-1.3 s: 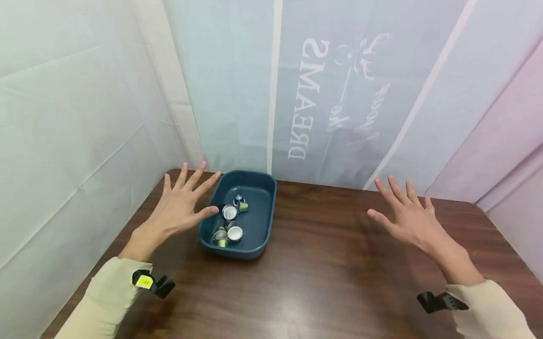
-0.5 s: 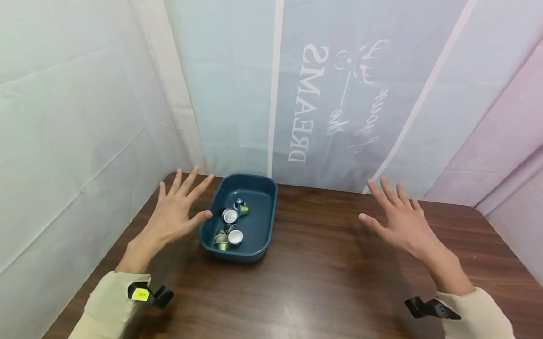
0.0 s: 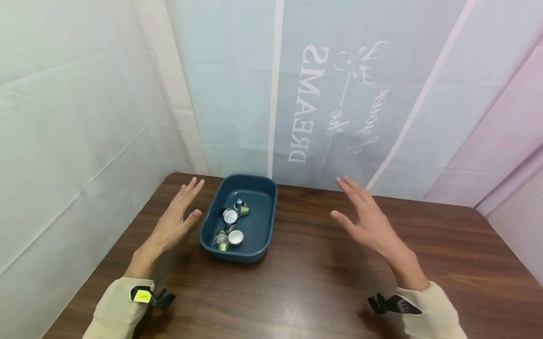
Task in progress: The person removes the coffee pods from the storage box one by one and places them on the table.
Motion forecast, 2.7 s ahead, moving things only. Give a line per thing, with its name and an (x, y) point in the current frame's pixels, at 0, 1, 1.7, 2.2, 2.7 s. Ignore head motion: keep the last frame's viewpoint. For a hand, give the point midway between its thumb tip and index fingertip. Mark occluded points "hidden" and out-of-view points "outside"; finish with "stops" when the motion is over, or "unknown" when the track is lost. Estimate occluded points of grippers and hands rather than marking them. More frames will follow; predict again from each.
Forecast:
left hand: (204, 196) (209, 210) (214, 215) stops
right hand: (339, 197) (276, 204) (245, 208) (244, 212) (242, 213)

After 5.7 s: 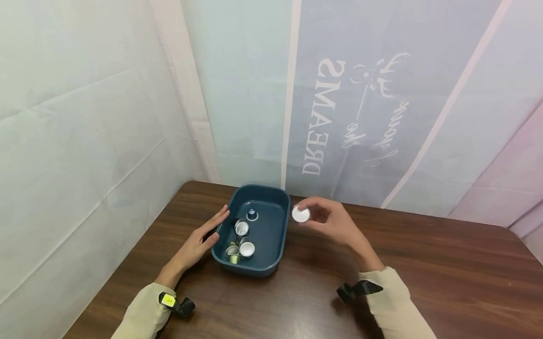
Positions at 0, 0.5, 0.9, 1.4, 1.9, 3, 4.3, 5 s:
green coffee pod with foil lid: (300, 214) (337, 230) (359, 241) (356, 250) (355, 249) (355, 249) (318, 221) (316, 221)
right hand: (304, 220) (341, 236) (363, 247) (360, 256) (360, 255) (359, 253) (320, 225) (320, 223)

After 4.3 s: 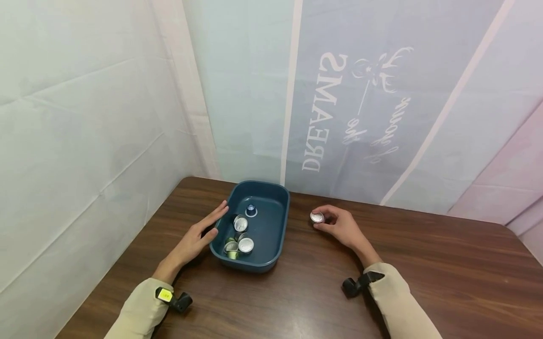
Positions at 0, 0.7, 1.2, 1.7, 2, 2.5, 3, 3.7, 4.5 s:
right hand: (319, 221) (319, 219) (307, 211) (273, 214) (261, 214) (247, 221) (243, 226) (240, 233) (240, 234)

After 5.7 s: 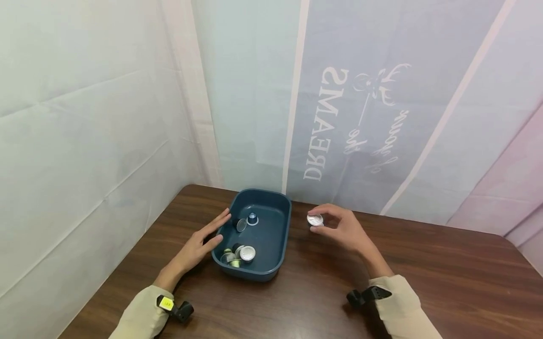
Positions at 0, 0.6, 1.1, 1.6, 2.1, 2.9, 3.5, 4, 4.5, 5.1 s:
dark coffee pod with crinkled foil lid: (315, 220) (336, 226) stops
right hand: (317, 224) (337, 228) (336, 233) (336, 233) (336, 231) (315, 222) (267, 235) (253, 244) (247, 257) (247, 260)

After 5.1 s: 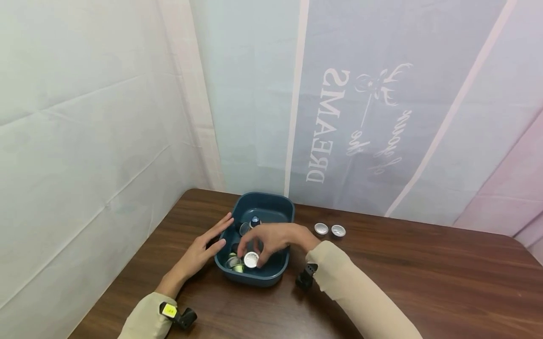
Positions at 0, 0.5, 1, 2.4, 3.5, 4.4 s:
coffee pod with smooth silver lid: (251, 259) (251, 259) (248, 256) (314, 224) (357, 231) (355, 235)
right hand: (251, 265) (252, 268) (250, 264) (313, 231) (359, 234) (357, 239)

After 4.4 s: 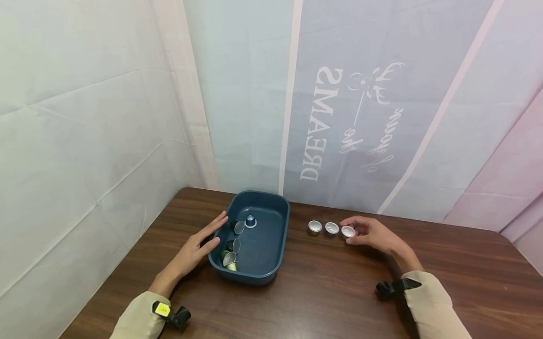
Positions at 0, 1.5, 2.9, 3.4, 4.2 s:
right hand: (350, 236) (328, 219) (241, 259) (236, 268) (237, 271)

